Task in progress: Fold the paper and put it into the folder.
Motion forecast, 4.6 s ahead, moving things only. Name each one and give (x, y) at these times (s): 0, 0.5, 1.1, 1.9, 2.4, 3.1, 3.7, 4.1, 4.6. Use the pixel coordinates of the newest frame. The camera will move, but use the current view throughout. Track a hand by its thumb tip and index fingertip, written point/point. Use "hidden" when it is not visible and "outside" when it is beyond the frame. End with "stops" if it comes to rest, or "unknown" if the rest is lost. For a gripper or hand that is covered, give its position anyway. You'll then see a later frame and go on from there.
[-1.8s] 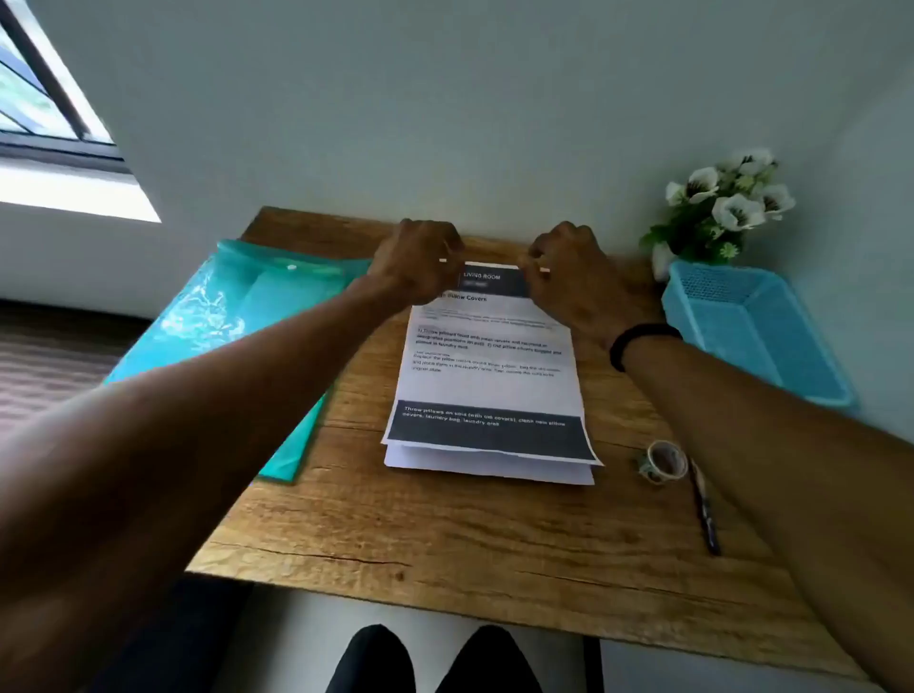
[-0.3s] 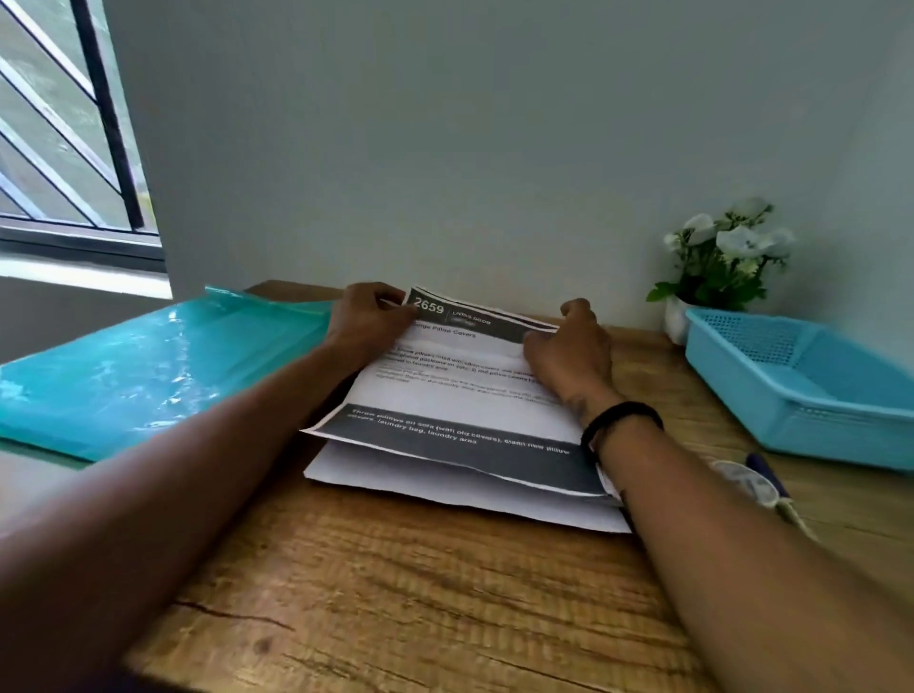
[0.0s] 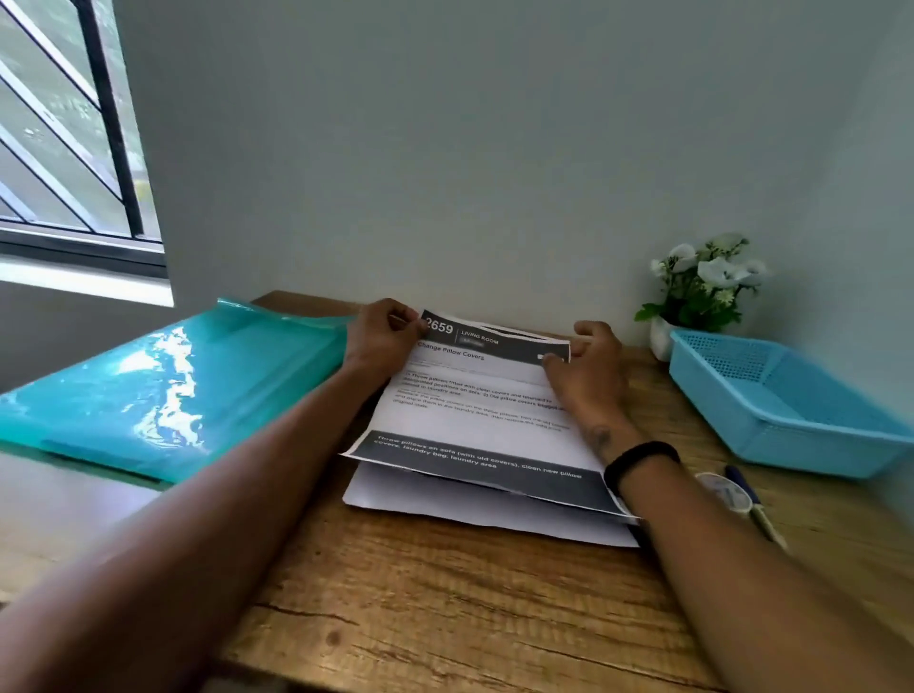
teal plastic folder: (171, 389) (171, 389) (171, 389) (225, 410) (230, 413) (231, 407) (152, 469) (148, 473) (127, 467)
white envelope with yellow flap: hidden hidden hidden (272, 403) (281, 406) (280, 371) (280, 344) (261, 350) (285, 333)
stack of white envelopes with yellow flaps: (246, 376) (246, 376) (246, 376) (246, 376) (321, 410) (317, 374) (310, 348) (289, 354) (298, 335)
left hand: (422, 322)/(413, 322) (414, 303)/(411, 304) (415, 290)/(407, 283) (272, 337)/(264, 338) (274, 336)/(263, 329) (266, 323)/(238, 296) (224, 369)/(209, 338) (232, 376)/(211, 355) (300, 326)/(270, 325)
right hand: (546, 356)/(576, 326) (565, 346)/(574, 337) (534, 326)/(538, 317) (302, 309)/(296, 308) (298, 310)/(306, 316) (311, 282)/(306, 280) (329, 274)/(317, 269) (289, 322)/(310, 281) (316, 294)/(341, 268)

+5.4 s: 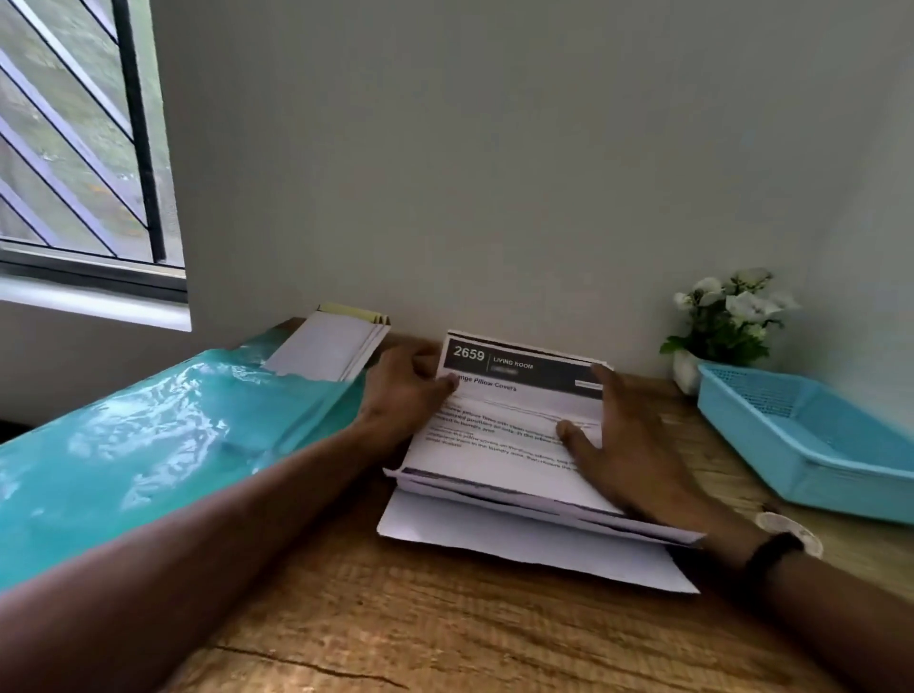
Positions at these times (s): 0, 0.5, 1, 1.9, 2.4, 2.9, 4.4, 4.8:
printed paper sheet numbered 2659: (517, 432) (521, 433) (521, 419) (523, 432) (538, 420) (543, 433) (540, 406) (541, 400)
left hand: (456, 380)/(452, 357) (452, 384)/(441, 354) (449, 365)/(434, 338) (451, 345)/(451, 342) (458, 331)/(459, 328) (446, 340)/(458, 333) (450, 348)/(468, 358) (470, 326)/(476, 344)
right hand: (560, 421)/(594, 364) (554, 423)/(587, 365) (569, 409)/(593, 348) (626, 368)/(635, 345) (621, 369)/(628, 354) (630, 380)/(630, 362) (618, 377)/(624, 354) (627, 393)/(609, 369)

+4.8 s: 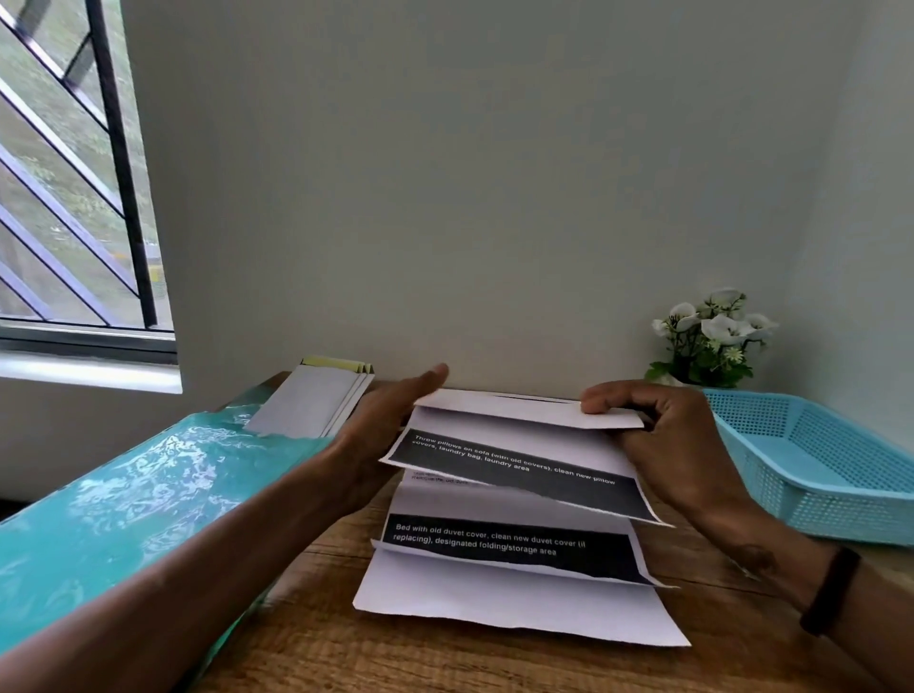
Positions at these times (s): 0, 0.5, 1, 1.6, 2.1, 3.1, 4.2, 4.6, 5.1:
printed paper sheet numbered 2659: (521, 443) (515, 423) (515, 402) (518, 411) (509, 416) (519, 378) (532, 426) (534, 475) (525, 466)
left hand: (442, 374)/(452, 390) (446, 395)/(433, 373) (431, 392)/(434, 380) (423, 403)/(437, 391) (410, 376)/(427, 372) (401, 350)/(390, 335) (467, 408)/(461, 409) (434, 393)/(427, 402) (318, 390)/(289, 380)
right hand: (608, 430)/(585, 408) (607, 380)/(602, 372) (590, 420)/(592, 396) (615, 425)/(591, 415) (577, 438)/(584, 399) (577, 421)/(588, 399) (594, 394)/(589, 379) (580, 448)/(582, 434) (406, 410)/(407, 401)

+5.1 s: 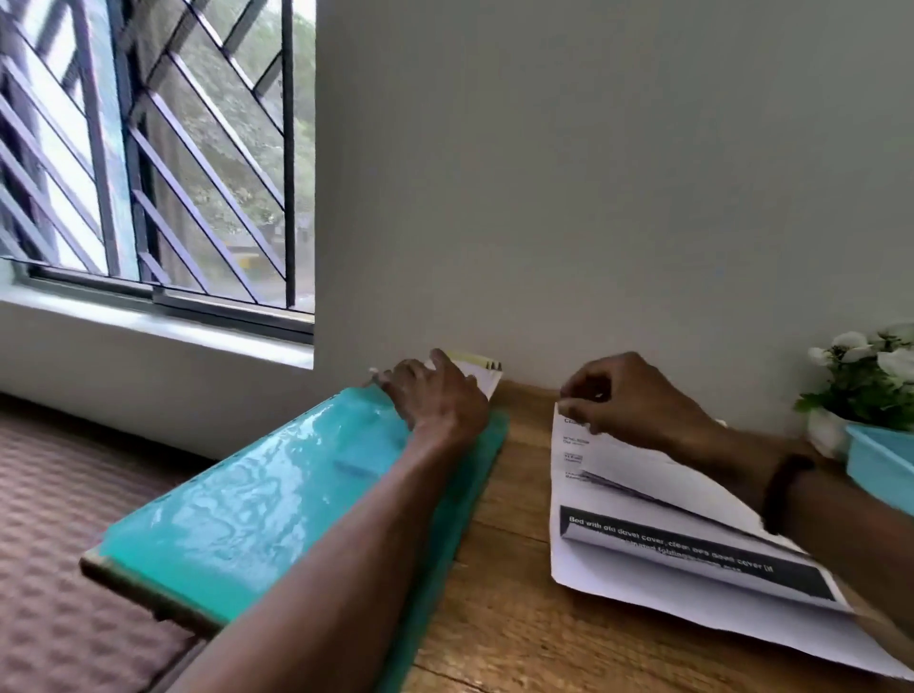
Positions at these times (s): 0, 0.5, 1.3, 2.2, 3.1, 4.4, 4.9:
white envelope with yellow flap: (443, 400) (443, 418) (433, 391) (443, 368) (514, 339) (588, 389) (571, 380)
stack of white envelopes with yellow flaps: (450, 400) (417, 428) (407, 430) (387, 445) (405, 409) stops
left hand: (464, 378)/(434, 366) (429, 388)/(410, 359) (418, 400)/(413, 381) (408, 378)/(401, 370) (543, 384)/(516, 284) (587, 430)/(588, 330) (581, 421)/(570, 344)
right hand: (558, 407)/(557, 399) (475, 409)/(477, 411) (472, 409)/(480, 406) (489, 332)/(495, 327) (595, 332)/(598, 330) (664, 429)/(653, 399) (664, 403)/(658, 411)

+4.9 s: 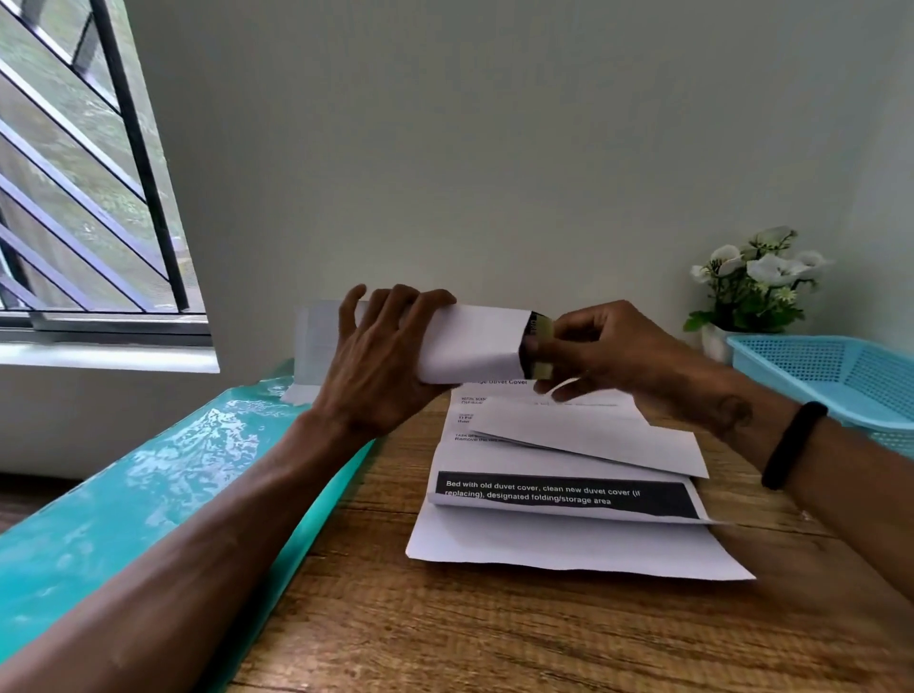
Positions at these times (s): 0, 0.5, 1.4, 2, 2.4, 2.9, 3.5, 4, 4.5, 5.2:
printed paper sheet numbered 2659: (588, 436) (581, 440) (585, 321) (570, 341) (575, 350) (573, 361) (515, 312) (516, 318) hidden hidden
white envelope with yellow flap: (426, 343) (394, 338) (368, 331) (357, 336) (371, 333) (395, 341) (363, 331) (377, 331) (385, 329) (419, 326)
left hand: (462, 381)/(440, 303) (425, 373)/(403, 297) (413, 365)/(376, 283) (414, 366)/(373, 288) (419, 374)/(391, 289) (437, 383)/(425, 295) (408, 368)/(387, 285) (418, 370)/(397, 284) (433, 368)/(408, 280) (474, 362)/(435, 272)
right hand: (528, 349)/(532, 357) (593, 463)/(592, 416) (616, 316)/(609, 300) (598, 330)/(589, 314) (604, 348)/(594, 332) (599, 353)/(588, 336) (633, 317)/(631, 304) (578, 326)/(581, 314) (536, 318)/(530, 293) (509, 345)/(536, 325)

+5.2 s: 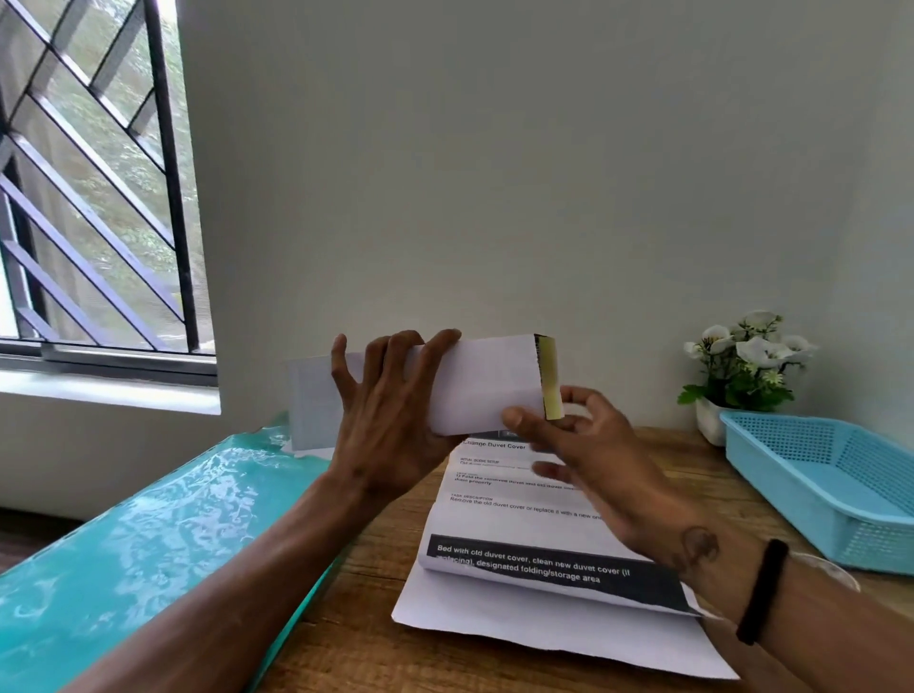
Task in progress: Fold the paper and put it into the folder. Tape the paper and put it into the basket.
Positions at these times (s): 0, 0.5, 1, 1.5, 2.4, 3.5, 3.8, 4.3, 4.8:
white envelope with yellow flap: (426, 389) (512, 481) (497, 568) (587, 601) (535, 541) (538, 510) (542, 514) (562, 544) (562, 544)
small patterned tape roll: (825, 574) (825, 574) (825, 574) (825, 574) (825, 574) (825, 574) (825, 574) (804, 572) (612, 497)
left hand: (476, 426)/(444, 338) (516, 406)/(490, 365) (504, 462)/(511, 432) (526, 446)/(534, 447) (473, 378)/(512, 415) (559, 504)/(517, 452) (563, 545)/(526, 460) (564, 492)/(563, 457) (612, 506)/(617, 453)
right hand: (512, 414)/(537, 393) (573, 413)/(570, 401) (536, 465)/(528, 447) (537, 448)/(544, 447) (525, 421)/(509, 417) (588, 449)/(592, 440) (695, 481)/(697, 453) (797, 585)/(761, 531) (612, 526)/(607, 474)

